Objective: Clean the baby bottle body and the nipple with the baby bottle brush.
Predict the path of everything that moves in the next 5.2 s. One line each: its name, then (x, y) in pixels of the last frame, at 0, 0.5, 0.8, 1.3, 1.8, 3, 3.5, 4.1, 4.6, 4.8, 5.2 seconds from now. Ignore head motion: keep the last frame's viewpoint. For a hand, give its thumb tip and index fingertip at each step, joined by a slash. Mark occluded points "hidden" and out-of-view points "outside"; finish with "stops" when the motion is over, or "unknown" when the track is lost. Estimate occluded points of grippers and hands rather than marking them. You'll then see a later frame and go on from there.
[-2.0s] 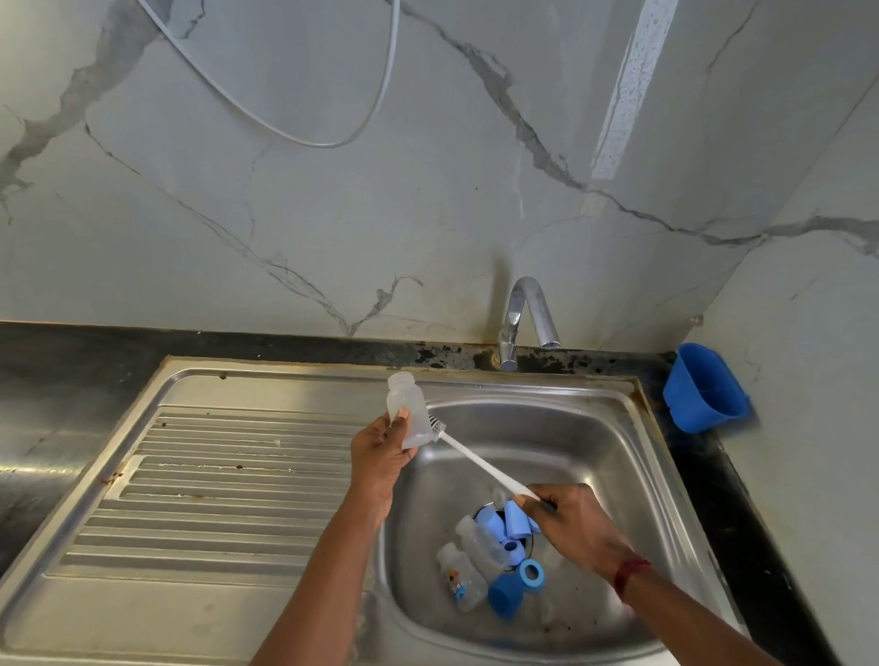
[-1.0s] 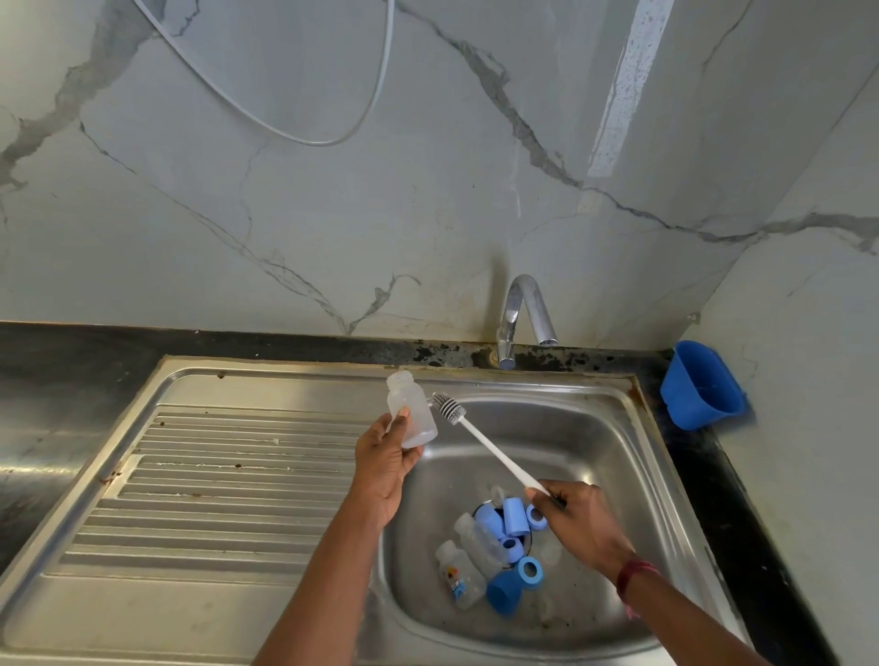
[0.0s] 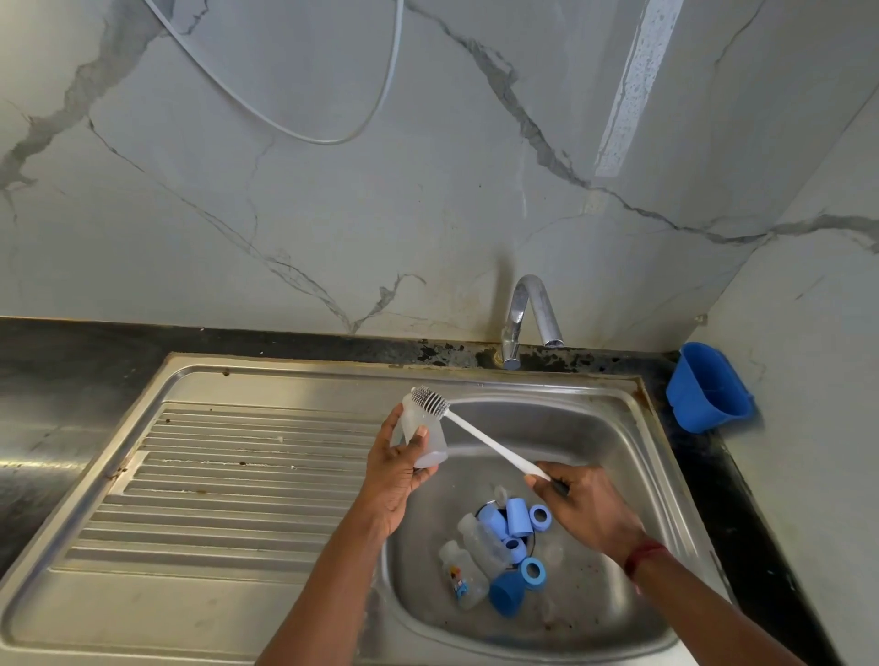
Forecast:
white bottle brush: (492, 444) (498, 442) (498, 444) (505, 454) (496, 442) (482, 435) (487, 478) (500, 448) (498, 422) (497, 433) (496, 435)
short frosted baby bottle: (423, 431) (432, 434) (436, 434) (414, 415) (423, 430) (438, 455) (451, 462) (435, 449) (422, 392) (426, 383) (437, 387)
left hand: (428, 432)/(407, 408) (436, 446)/(409, 406) (453, 464)/(425, 406) (441, 454)/(403, 386) (440, 469)/(410, 398) (451, 498)/(426, 422) (465, 505)/(438, 431) (455, 489)/(417, 421) (442, 414)/(405, 377) (445, 400)/(411, 365) (456, 398)/(425, 373)
right hand: (533, 474)/(539, 490) (534, 481)/(552, 507) (535, 484)/(548, 504) (552, 476)/(546, 473) (538, 459)/(536, 445) (522, 431)/(542, 438) (525, 469)/(550, 479) (547, 444)/(563, 449) (534, 443)/(558, 465) (538, 458)/(563, 483) (536, 452)/(544, 469)

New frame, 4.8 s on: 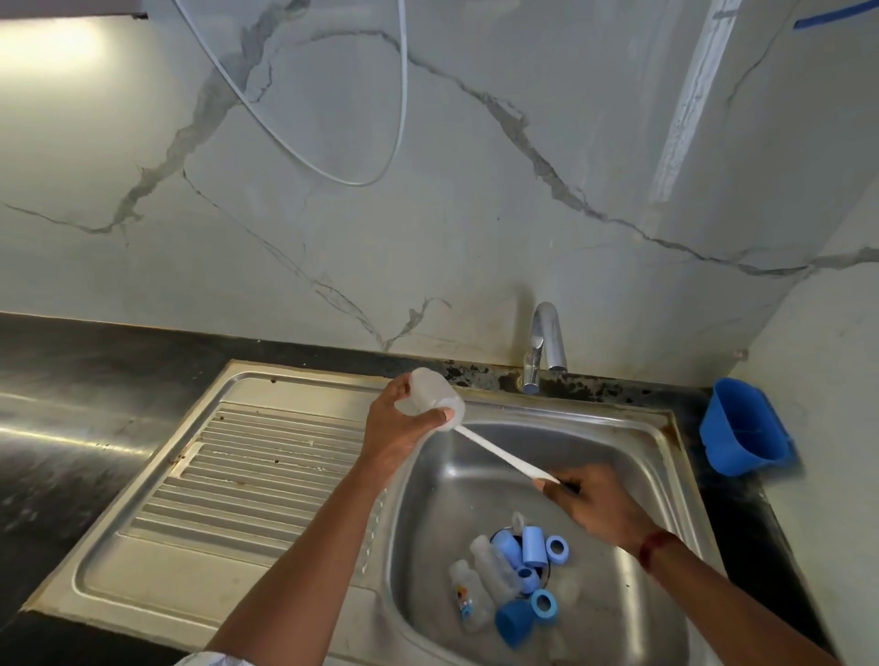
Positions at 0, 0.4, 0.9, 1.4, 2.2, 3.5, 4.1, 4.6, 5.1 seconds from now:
white bottle brush: (500, 453) (498, 455) (512, 426) (509, 457) (508, 457) (531, 462) (512, 481) (518, 486) (519, 492)
short frosted baby bottle: (434, 400) (443, 403) (416, 405) (431, 424) (432, 435) (445, 452) (462, 510) (463, 491) (462, 486)
left hand: (449, 416)/(423, 382) (459, 415)/(435, 390) (427, 400)/(412, 411) (442, 419)/(435, 427) (422, 433)/(427, 439) (428, 443)/(428, 452) (464, 489)/(440, 489) (472, 491)/(455, 472) (474, 512)/(444, 488)
right hand: (537, 481)/(562, 510) (535, 475)/(544, 494) (539, 461)/(557, 492) (547, 491)/(562, 515) (546, 488)/(570, 520) (566, 497)/(595, 531) (539, 523)/(559, 554) (538, 527)/(548, 549) (542, 526)/(543, 542)

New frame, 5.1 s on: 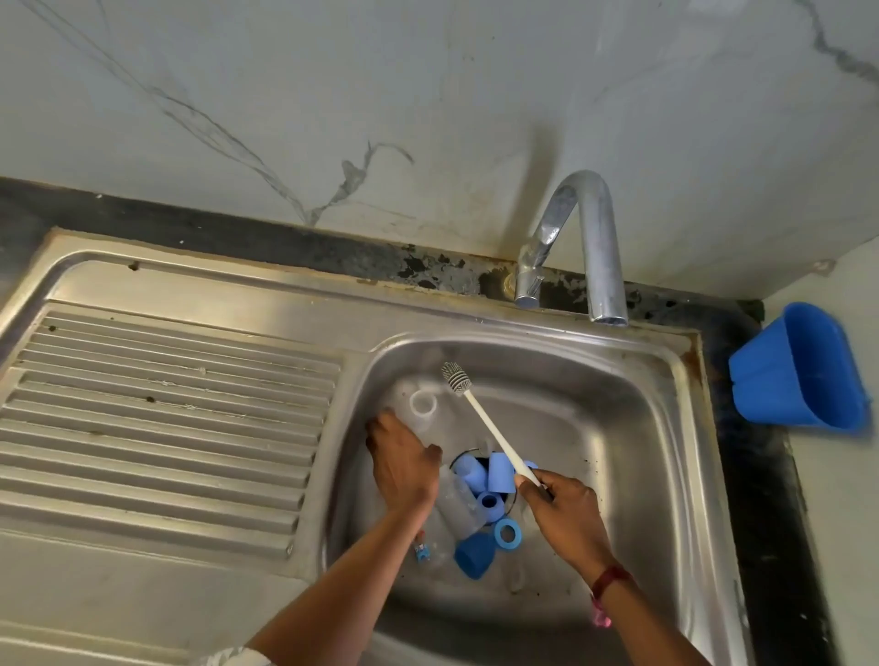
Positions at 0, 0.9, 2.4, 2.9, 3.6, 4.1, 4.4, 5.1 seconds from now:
white bottle brush: (496, 433) (519, 457) (509, 455) (524, 453) (505, 465) (494, 466) (486, 466) (476, 478)
tall frosted baby bottle: (460, 504) (455, 499) (371, 467) (360, 444) (340, 409) (327, 406) (322, 410) (350, 425)
left hand: (437, 447)/(399, 419) (465, 475)/(437, 476) (375, 432)/(380, 426) (365, 431)/(336, 418) (342, 378)/(321, 364) (329, 373)/(310, 345) (321, 379)/(300, 349) (352, 392)/(342, 369)
right hand: (521, 476)/(521, 498) (549, 506)/(558, 541) (564, 499)/(567, 510) (590, 496)/(587, 492) (572, 502)/(585, 544) (564, 519)/(566, 502) (544, 508)/(574, 529) (540, 515)/(543, 498)

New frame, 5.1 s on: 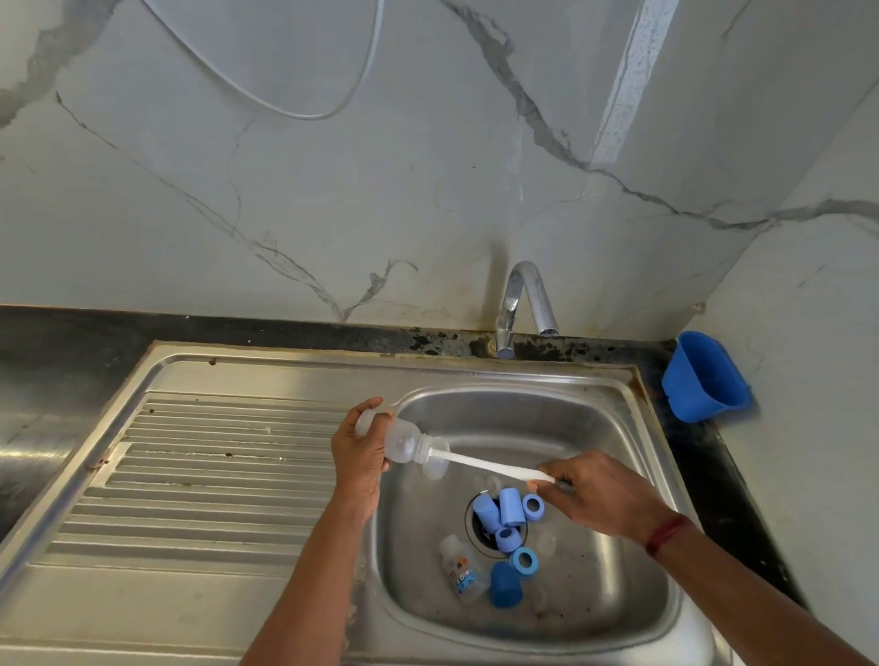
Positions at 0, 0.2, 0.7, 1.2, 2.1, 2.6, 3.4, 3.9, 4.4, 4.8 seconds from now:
white bottle brush: (488, 466) (493, 461) (485, 463) (474, 478) (468, 480) (479, 470) (492, 450) (507, 464) (509, 473) (503, 448)
tall frosted baby bottle: (394, 437) (405, 432) (407, 429) (410, 447) (404, 450) (400, 430) (405, 423) (398, 445) (396, 456) (380, 440)
left hand: (394, 413)/(385, 400) (404, 409)/(400, 399) (405, 407)/(398, 398) (414, 423)/(400, 411) (408, 430)/(397, 418) (399, 409)/(394, 395) (400, 399)/(385, 395) (393, 420)/(382, 427) (390, 435)/(383, 430) (368, 421)/(358, 422)
right hand: (536, 478)/(538, 477) (538, 479)/(537, 461) (524, 480)/(545, 498) (508, 498)/(536, 525) (507, 501)/(539, 529) (521, 497)/(550, 532) (533, 474)/(576, 494) (554, 479)/(586, 490) (552, 481)/(599, 493) (545, 463)/(587, 475)

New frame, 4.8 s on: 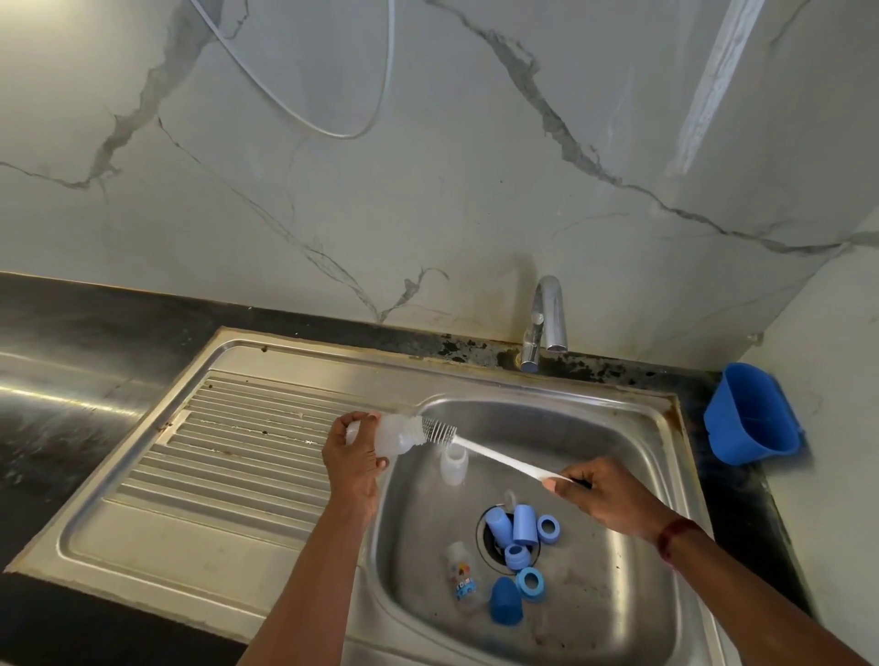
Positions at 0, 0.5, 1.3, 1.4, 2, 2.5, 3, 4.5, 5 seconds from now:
white bottle brush: (507, 460) (514, 443) (518, 458) (518, 455) (514, 446) (516, 444) (516, 458) (511, 470) (500, 449)
tall frosted baby bottle: (387, 435) (422, 436) (427, 440) (431, 441) (430, 428) (423, 415) (426, 417) (430, 424) (434, 436)
left hand: (378, 416)/(369, 415) (407, 417)/(402, 429) (437, 448)/(420, 425) (442, 455)/(427, 426) (428, 432)/(418, 415) (420, 418)/(410, 407) (429, 423)/(410, 406) (423, 423)/(418, 408) (427, 426)/(427, 423)
right hand: (546, 481)/(591, 501) (556, 480)/(589, 509) (561, 484)/(597, 517) (560, 480)/(595, 512) (556, 481)/(593, 510) (549, 472)/(590, 502) (551, 486)/(593, 516) (554, 505)/(582, 534) (536, 481)/(572, 513)

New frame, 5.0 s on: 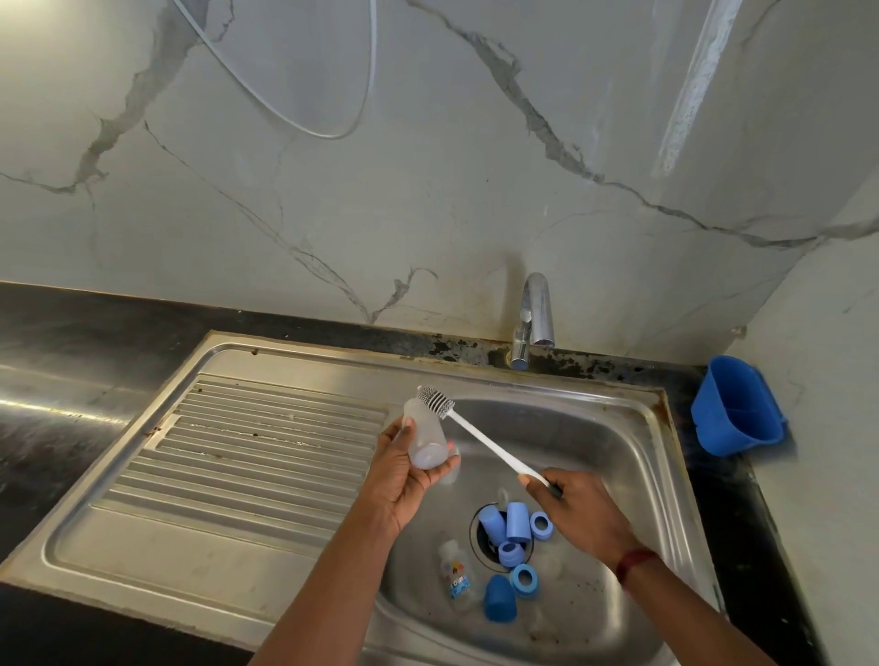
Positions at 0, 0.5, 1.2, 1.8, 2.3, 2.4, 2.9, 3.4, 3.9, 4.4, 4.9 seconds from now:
white bottle brush: (490, 445) (490, 464) (491, 467) (494, 475) (490, 482) (492, 477) (475, 474) (502, 447) (481, 465) (479, 461) (482, 482)
tall frosted baby bottle: (424, 434) (404, 422) (398, 414) (418, 423) (424, 417) (433, 421) (423, 404) (413, 410) (407, 435) (414, 440) (405, 445)
left hand: (417, 423)/(418, 421) (427, 452)/(398, 392) (426, 430)/(375, 388) (444, 458)/(406, 392) (443, 445)/(414, 392) (448, 448)/(423, 395) (432, 426)/(415, 389) (435, 434)/(397, 387) (431, 481)/(398, 411) (436, 489)/(407, 416) (440, 485)/(396, 433)
right hand: (526, 476)/(562, 506) (530, 496)/(561, 522) (525, 498)/(561, 532) (531, 497)/(568, 528) (528, 505)/(565, 532) (527, 500)/(558, 529) (515, 500)/(537, 526) (537, 478)/(570, 511) (527, 475)/(556, 483) (521, 464)/(553, 464) (535, 499)/(573, 512)

